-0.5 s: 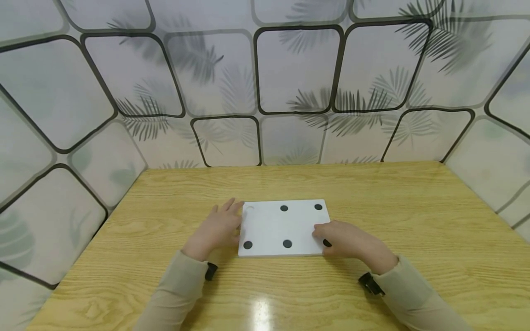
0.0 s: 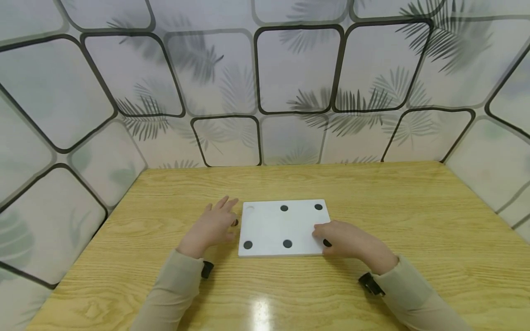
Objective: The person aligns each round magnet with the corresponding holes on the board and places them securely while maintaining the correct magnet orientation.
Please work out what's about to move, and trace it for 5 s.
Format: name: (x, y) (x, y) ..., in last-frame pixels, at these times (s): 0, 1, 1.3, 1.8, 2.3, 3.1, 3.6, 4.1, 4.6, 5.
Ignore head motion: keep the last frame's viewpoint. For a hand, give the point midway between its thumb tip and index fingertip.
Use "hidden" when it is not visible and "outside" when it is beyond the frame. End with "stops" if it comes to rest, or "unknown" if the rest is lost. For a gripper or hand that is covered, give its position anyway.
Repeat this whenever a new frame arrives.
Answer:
left hand: (233, 233) (230, 228) (231, 226) (233, 225) (233, 226) (233, 224) (233, 225) (235, 223) (237, 221) (236, 219)

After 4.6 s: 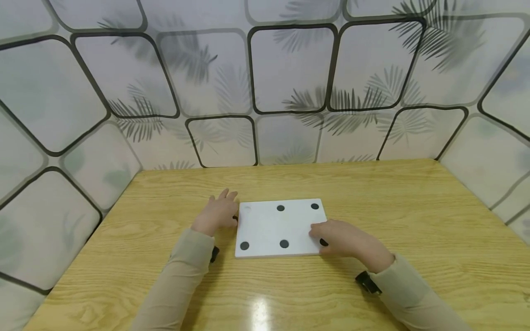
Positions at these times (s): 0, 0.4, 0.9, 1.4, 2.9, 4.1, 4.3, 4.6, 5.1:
small round black magnet: (235, 218) (235, 216) (238, 212) (243, 209) (248, 209) hidden hidden hidden hidden
left hand: (233, 222) (233, 219) (238, 214) (242, 212) (248, 208) (254, 220) stops

